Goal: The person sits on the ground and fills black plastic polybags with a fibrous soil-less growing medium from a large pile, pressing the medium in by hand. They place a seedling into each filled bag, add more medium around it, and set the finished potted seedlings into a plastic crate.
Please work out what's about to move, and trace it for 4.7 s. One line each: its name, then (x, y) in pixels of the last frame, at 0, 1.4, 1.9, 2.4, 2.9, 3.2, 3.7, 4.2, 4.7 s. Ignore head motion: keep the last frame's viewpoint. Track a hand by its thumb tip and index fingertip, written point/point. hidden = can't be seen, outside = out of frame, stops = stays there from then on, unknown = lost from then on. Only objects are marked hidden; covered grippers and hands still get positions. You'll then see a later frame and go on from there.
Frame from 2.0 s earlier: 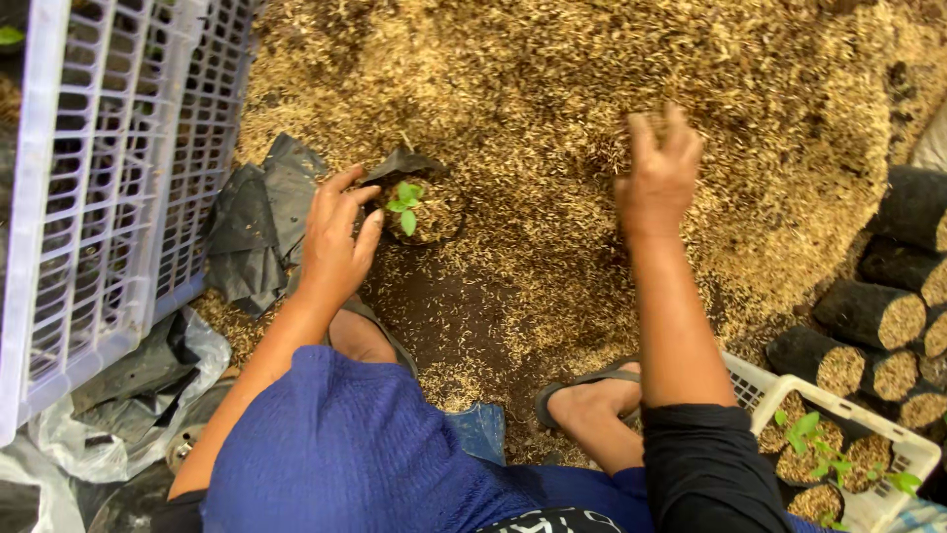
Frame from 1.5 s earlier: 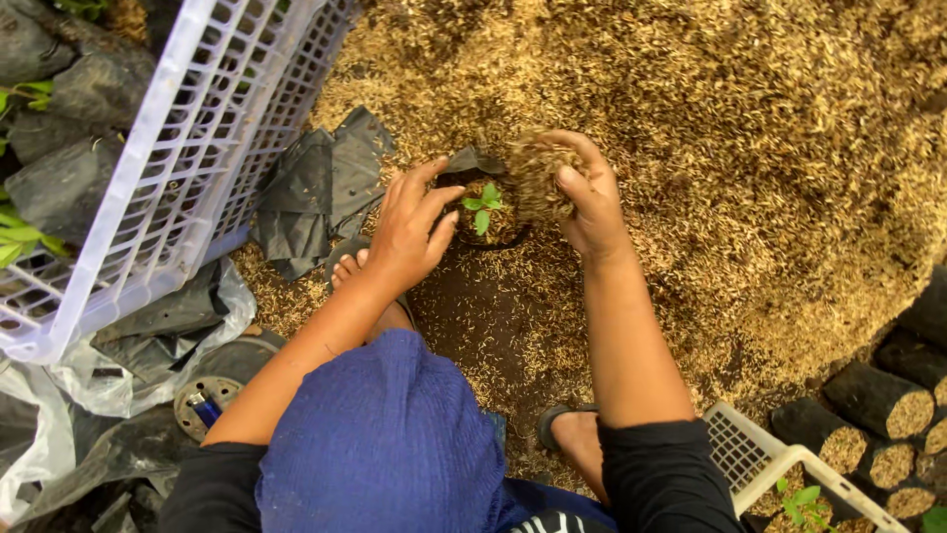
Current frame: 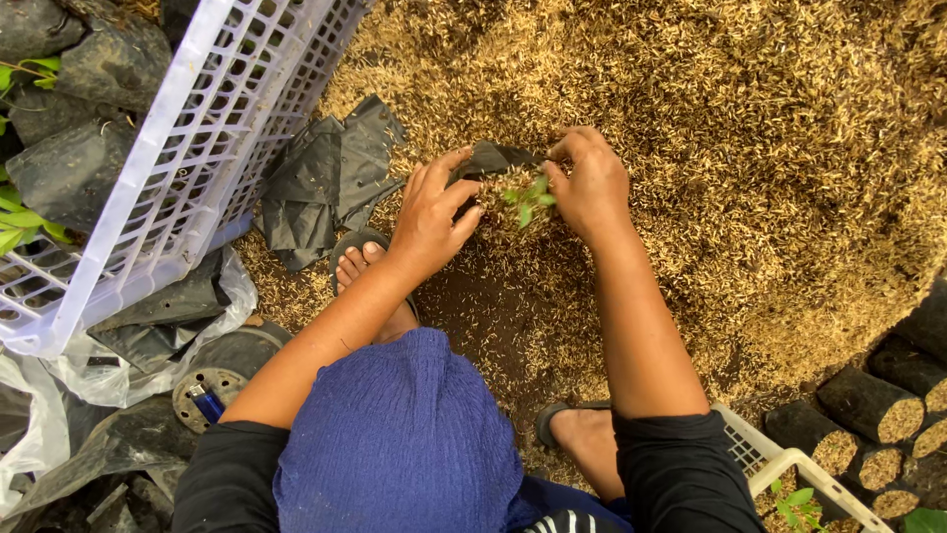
black polybag with seedling: (513, 198) (489, 194) (512, 198) (508, 194) (501, 202) (497, 200) (501, 208) (503, 214) (500, 198)
left hand: (479, 210)/(477, 188) (452, 181)/(446, 156) (478, 183)/(470, 160) (468, 172)/(463, 155) (461, 190)/(455, 163) (474, 170)/(471, 143) (511, 160)/(504, 156) (549, 173)/(544, 170) (500, 260)/(499, 255)
right hand: (543, 172)/(549, 163) (516, 201)/(524, 173) (559, 212)/(566, 212) (545, 204)/(557, 205) (539, 200)/(550, 197) (538, 177)/(533, 180) (520, 168)/(508, 181) (552, 227)/(534, 207) (546, 263)/(528, 238)

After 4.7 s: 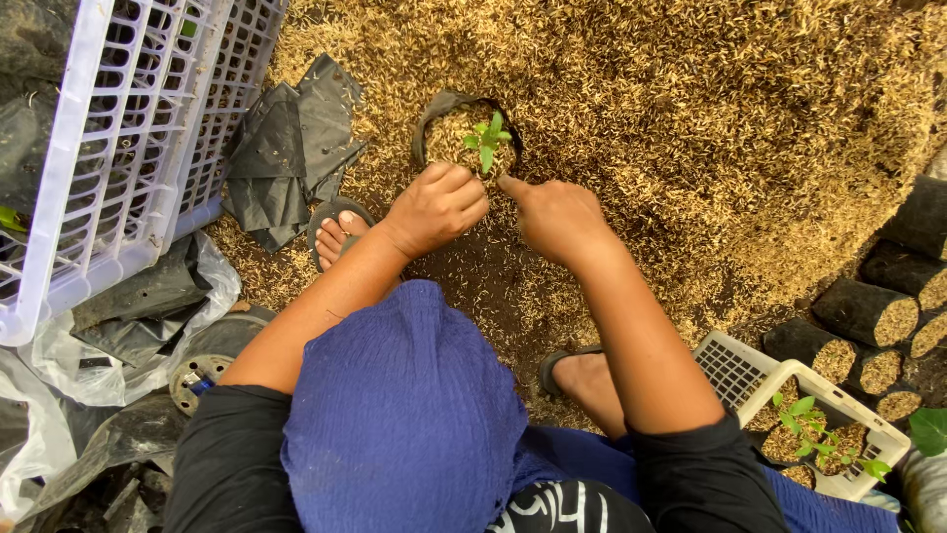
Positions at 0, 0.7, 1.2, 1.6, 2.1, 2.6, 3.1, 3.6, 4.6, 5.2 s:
black polybag with seedling: (468, 141) (466, 143) (470, 138) (468, 141) (477, 146) (465, 155) (435, 162) (440, 164) (457, 165) (449, 186)
left hand: (476, 206)/(475, 201) (415, 155)/(394, 128) (431, 156)/(416, 124) (436, 120)/(428, 100) (442, 102)/(440, 76) (452, 172)/(447, 126) (445, 185)/(431, 142) (445, 184)/(440, 137) (455, 179)/(469, 144) (448, 183)/(458, 148)
right hand: (524, 203)/(503, 182) (480, 216)/(471, 189) (453, 203)/(446, 173) (516, 72)/(498, 96) (445, 88)/(455, 110) (742, 183)/(789, 204) (673, 188)/(744, 196) (662, 183)/(740, 194) (669, 156)/(686, 134) (464, 140)/(447, 115)

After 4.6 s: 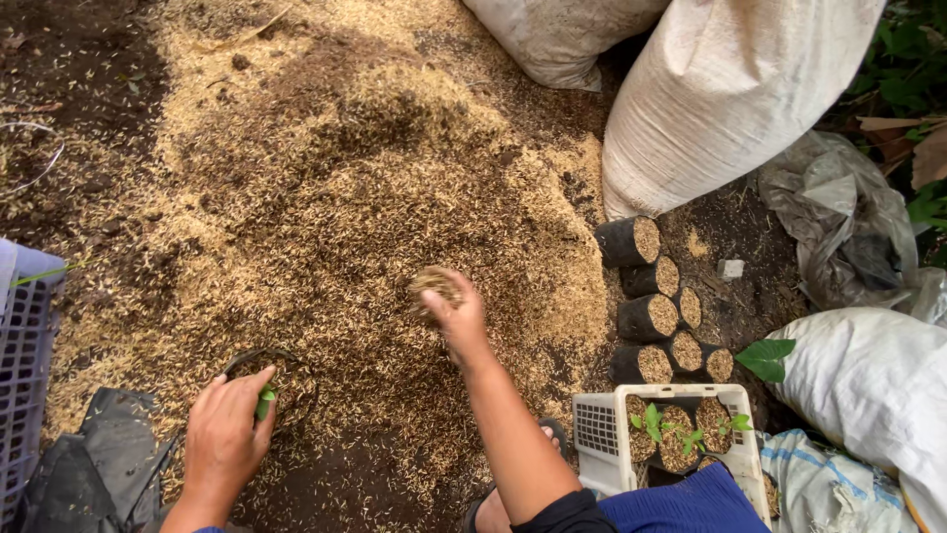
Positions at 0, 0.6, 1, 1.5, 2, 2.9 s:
black polybag with seedling: (266, 388) (264, 408) (273, 373) (271, 370) (274, 371) (276, 378)
left hand: (274, 398)/(269, 367) (268, 405)/(258, 376) (264, 389)/(237, 361) (248, 366)/(234, 339) (247, 350)/(239, 337) (227, 381)/(215, 360)
right hand: (423, 296)/(429, 276) (264, 366)/(245, 355) (320, 383)/(299, 353) (296, 398)/(293, 379) (279, 340)/(270, 352) (298, 356)/(305, 323)

